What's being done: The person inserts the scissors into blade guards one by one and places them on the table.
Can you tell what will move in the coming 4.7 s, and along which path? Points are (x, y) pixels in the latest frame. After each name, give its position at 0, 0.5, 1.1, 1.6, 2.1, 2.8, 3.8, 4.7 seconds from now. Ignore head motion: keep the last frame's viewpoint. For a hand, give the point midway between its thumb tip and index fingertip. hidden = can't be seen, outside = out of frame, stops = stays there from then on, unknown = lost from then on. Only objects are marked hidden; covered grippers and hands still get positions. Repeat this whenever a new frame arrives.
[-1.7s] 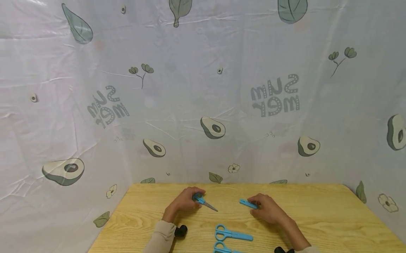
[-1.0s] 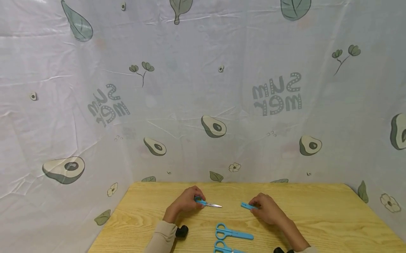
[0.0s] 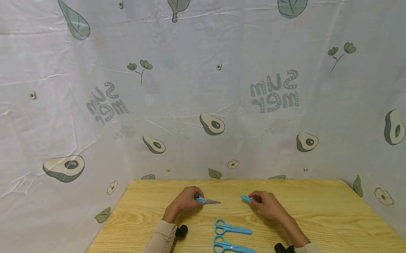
blue blade guard: (249, 200) (249, 202) (249, 204) (251, 207) (252, 206) (256, 208) (258, 212) (260, 216)
right hand: (252, 201) (251, 203) (251, 205) (252, 207) (254, 206) (258, 208) (260, 211) (264, 215)

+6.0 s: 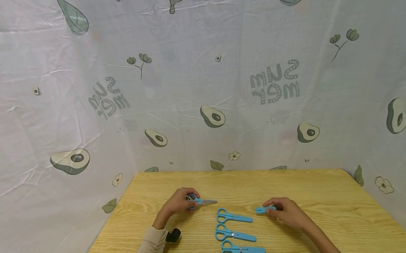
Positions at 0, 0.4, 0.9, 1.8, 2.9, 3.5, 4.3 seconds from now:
blue-handled scissors: (201, 202) (202, 201) (199, 204) (199, 204) (206, 205) (208, 205) (211, 203)
blue blade guard: (265, 209) (268, 212) (268, 212) (264, 213) (265, 215) (260, 211) (255, 206)
left hand: (203, 202) (205, 201) (200, 204) (201, 204) (207, 205) (209, 205) (212, 203)
right hand: (268, 209) (272, 211) (271, 210) (268, 212) (269, 214) (265, 210) (259, 204)

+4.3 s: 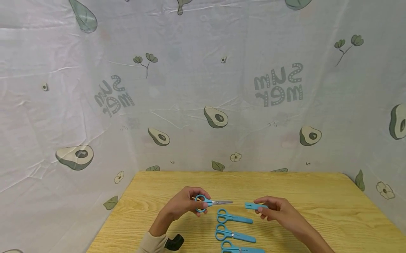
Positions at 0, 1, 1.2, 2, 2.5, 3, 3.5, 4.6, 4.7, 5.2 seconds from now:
blue-handled scissors: (212, 203) (220, 204) (221, 205) (220, 204) (222, 204) (221, 204) (227, 204) stops
blue blade guard: (256, 207) (253, 207) (252, 206) (253, 206) (247, 206) (245, 206) stops
left hand: (213, 203) (220, 204) (221, 204) (221, 204) (222, 204) (222, 203) (228, 202) stops
right hand: (260, 205) (257, 205) (257, 205) (257, 204) (251, 204) (249, 204) (250, 204) (248, 204) stops

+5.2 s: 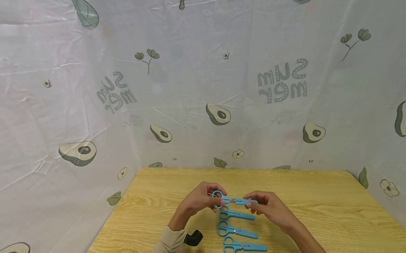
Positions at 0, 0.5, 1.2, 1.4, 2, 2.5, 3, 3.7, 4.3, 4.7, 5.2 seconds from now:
blue-handled scissors: (229, 200) (231, 200) (233, 200) (233, 201) (234, 199) (234, 200) (235, 201) (236, 201) (235, 200) (235, 202) (235, 206)
left hand: (229, 200) (232, 200) (234, 201) (235, 200) (236, 198) (237, 199) (238, 201) (240, 200) (238, 198) (237, 201) (234, 205)
right hand: (248, 200) (249, 201) (250, 201) (250, 200) (250, 199) (249, 200) (248, 201) (248, 200) (249, 199) (251, 202) (255, 206)

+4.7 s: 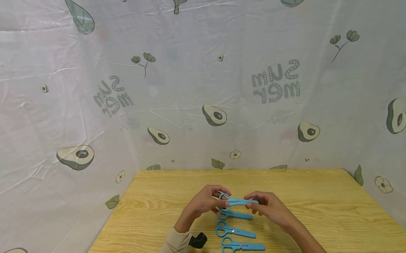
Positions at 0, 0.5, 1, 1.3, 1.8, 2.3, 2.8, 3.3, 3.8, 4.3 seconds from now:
blue-handled scissors: (233, 202) (232, 206) (234, 209) (234, 209) (233, 211) (230, 204) (229, 199) (229, 197) stops
blue blade guard: (247, 202) (246, 207) (247, 210) (247, 212) (245, 212) (242, 206) (240, 200) (240, 197) stops
left hand: (234, 200) (232, 205) (232, 205) (232, 206) (228, 205) (226, 199) (226, 196) (226, 193) stops
right hand: (249, 201) (252, 206) (255, 209) (256, 211) (254, 211) (251, 206) (250, 200) stops

